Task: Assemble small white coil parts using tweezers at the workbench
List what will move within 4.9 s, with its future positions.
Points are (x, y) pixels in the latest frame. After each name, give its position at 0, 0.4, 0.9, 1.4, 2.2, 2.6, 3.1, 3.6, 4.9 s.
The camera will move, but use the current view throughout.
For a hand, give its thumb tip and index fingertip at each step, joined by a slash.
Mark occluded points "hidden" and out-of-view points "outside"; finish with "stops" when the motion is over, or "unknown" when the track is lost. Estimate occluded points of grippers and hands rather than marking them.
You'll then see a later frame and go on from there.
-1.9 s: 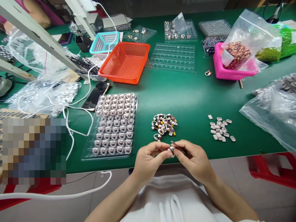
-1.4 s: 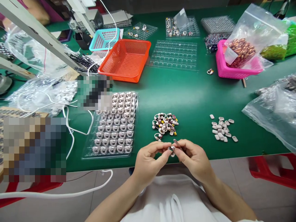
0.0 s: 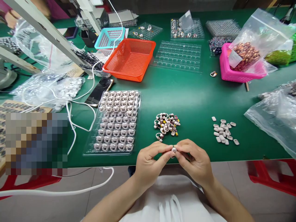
white curved coil part with yellow tab: (174, 151) (176, 155) (176, 164) (175, 158) (176, 154) (176, 155) (173, 165) (173, 169) (173, 157)
metal tweezers: (185, 154) (188, 159) (191, 165) (188, 159) (189, 156) (189, 158) (188, 164) (187, 166) (189, 153)
left hand: (173, 152)/(175, 150) (175, 156)/(178, 155) (180, 169)/(172, 161) (179, 161)/(174, 158) (178, 156)/(177, 155) (176, 157)/(177, 157) (178, 169)/(173, 158) (179, 171)/(171, 159) (178, 156)/(176, 155)
right hand: (177, 153)/(175, 151) (180, 157)/(176, 155) (179, 165)/(176, 167) (179, 159)/(175, 159) (178, 155)/(178, 153) (178, 155)/(175, 153) (178, 165)/(173, 165) (176, 168)/(171, 170) (181, 151)/(172, 150)

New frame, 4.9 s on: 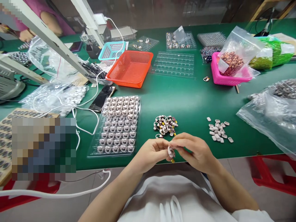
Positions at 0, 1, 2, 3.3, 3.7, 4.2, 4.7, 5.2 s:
white curved coil part with yellow tab: (171, 153) (174, 151) (176, 145) (173, 151) (171, 153) (171, 155) (172, 157) (175, 147)
metal tweezers: (185, 149) (185, 146) (186, 136) (187, 154) (185, 155) (180, 149) (182, 153) (184, 142)
left hand: (176, 152)/(174, 152) (176, 149)/(178, 147) (179, 144)/(179, 143) (180, 149)/(177, 146) (177, 151)/(176, 150) (176, 155)/(174, 153) (178, 156)/(173, 157) (178, 150)/(177, 147)
right hand: (178, 147)/(170, 147) (179, 149)/(179, 152) (180, 145)/(180, 143) (180, 153)/(176, 151) (178, 155)/(173, 154) (176, 157)/(174, 158) (178, 159)/(175, 161) (177, 149)/(180, 151)

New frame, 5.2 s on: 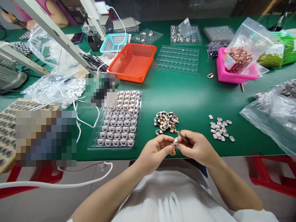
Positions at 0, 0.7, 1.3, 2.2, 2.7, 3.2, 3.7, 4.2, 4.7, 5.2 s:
white curved coil part with yellow tab: (175, 143) (173, 142) (173, 144) (171, 143) (169, 144) (169, 144) (169, 143) (170, 147) (170, 151) (168, 143)
metal tweezers: (184, 138) (181, 136) (180, 139) (184, 148) (176, 139) (175, 138) (176, 150) (176, 159) (181, 161) (206, 141)
left hand: (178, 145)/(177, 143) (169, 145)/(173, 145) (169, 147)/(173, 147) (167, 146)/(171, 145) (167, 147)/(170, 146) (165, 147)/(169, 146) (167, 146)/(169, 144) (168, 142)/(173, 146) (174, 151)/(175, 150) (171, 140)/(170, 139)
right hand: (177, 145)/(180, 147) (175, 142)/(178, 146) (175, 146)/(179, 148) (176, 149)/(172, 149) (172, 145)/(174, 148) (171, 145)/(172, 148) (175, 149)/(171, 152) (177, 153)/(172, 154) (183, 157)/(175, 155) (196, 140)/(190, 136)

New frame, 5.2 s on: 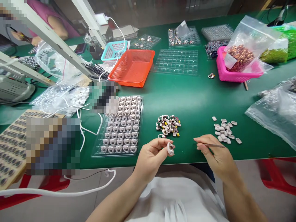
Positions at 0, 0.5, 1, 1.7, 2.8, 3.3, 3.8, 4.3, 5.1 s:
white curved coil part with yellow tab: (171, 149) (169, 148) (169, 148) (171, 151) (176, 152) (180, 154) (181, 157) (178, 157) (175, 151)
metal tweezers: (210, 145) (201, 158) (200, 158) (201, 156) (193, 150) (194, 147) (196, 150) (188, 144) (189, 145)
left hand: (173, 146)/(172, 144) (172, 146)/(170, 144) (172, 146)/(170, 144) (174, 149)/(173, 149) (178, 151)/(178, 145) (180, 154)/(183, 149) (180, 158)/(186, 152) (179, 156)/(183, 150) (175, 149)/(177, 146)
right hand: (200, 144)/(193, 140) (194, 162)/(194, 155) (190, 160)/(190, 155) (193, 158)/(190, 154) (178, 153)/(180, 150) (179, 152)/(183, 151) (181, 155)/(187, 154) (177, 154)/(184, 154) (181, 152)/(180, 156)

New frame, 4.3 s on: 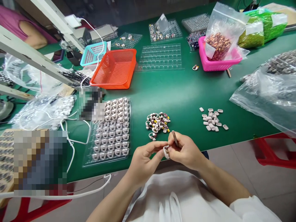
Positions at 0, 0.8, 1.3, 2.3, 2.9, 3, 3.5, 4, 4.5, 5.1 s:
white curved coil part with yellow tab: (166, 152) (162, 148) (164, 150) (165, 151) (160, 150) (160, 149) (159, 149) (161, 149) (167, 143) (161, 143)
metal tweezers: (175, 139) (177, 139) (179, 139) (177, 139) (175, 158) (171, 163) (182, 152) (240, 121) (215, 101) (187, 131)
small white oblong cap: (210, 110) (210, 110) (210, 110) (210, 110) (210, 110) (210, 110) (210, 110) (210, 110) (212, 109) (182, 132)
left hand: (166, 151)/(170, 145) (162, 146)/(164, 142) (165, 147)/(164, 144) (165, 151)/(166, 147) (162, 148)/(164, 147) (162, 147)/(164, 147) (162, 148)/(163, 148) (165, 145)/(165, 149) (169, 140)/(170, 141) (162, 141)/(165, 139)
right hand: (166, 150)/(173, 149) (168, 148)/(169, 151) (168, 147)/(170, 150) (166, 147)/(168, 147) (169, 154)/(160, 145) (170, 153)/(160, 146) (173, 152)/(168, 149) (228, 118)/(224, 115) (214, 106)/(213, 107) (187, 132)/(184, 133)

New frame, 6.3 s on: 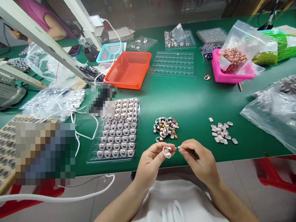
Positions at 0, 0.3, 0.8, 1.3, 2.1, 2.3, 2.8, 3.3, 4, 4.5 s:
white curved coil part with yellow tab: (167, 152) (169, 153) (170, 156) (170, 157) (173, 163) (175, 163) (172, 160) (172, 160) (173, 161) (175, 161)
metal tweezers: (192, 154) (183, 146) (213, 155) (203, 158) (205, 156) (209, 170) (209, 161) (208, 160) (206, 154) (206, 181)
left hand: (169, 150)/(170, 147) (170, 151)/(171, 148) (172, 154)/(171, 152) (171, 154)/(171, 151) (176, 161)/(174, 160) (177, 160)/(176, 159) (174, 157)/(172, 155) (174, 158)/(173, 155) (175, 159)/(173, 156) (175, 158)/(175, 157)
right hand: (183, 150)/(181, 150) (183, 146)/(182, 146) (208, 157)/(192, 153) (194, 162)/(187, 157) (191, 165)/(185, 165) (190, 171)/(181, 171) (195, 165)/(190, 161) (194, 164)/(190, 161) (192, 160)/(188, 159) (185, 170)/(180, 174)

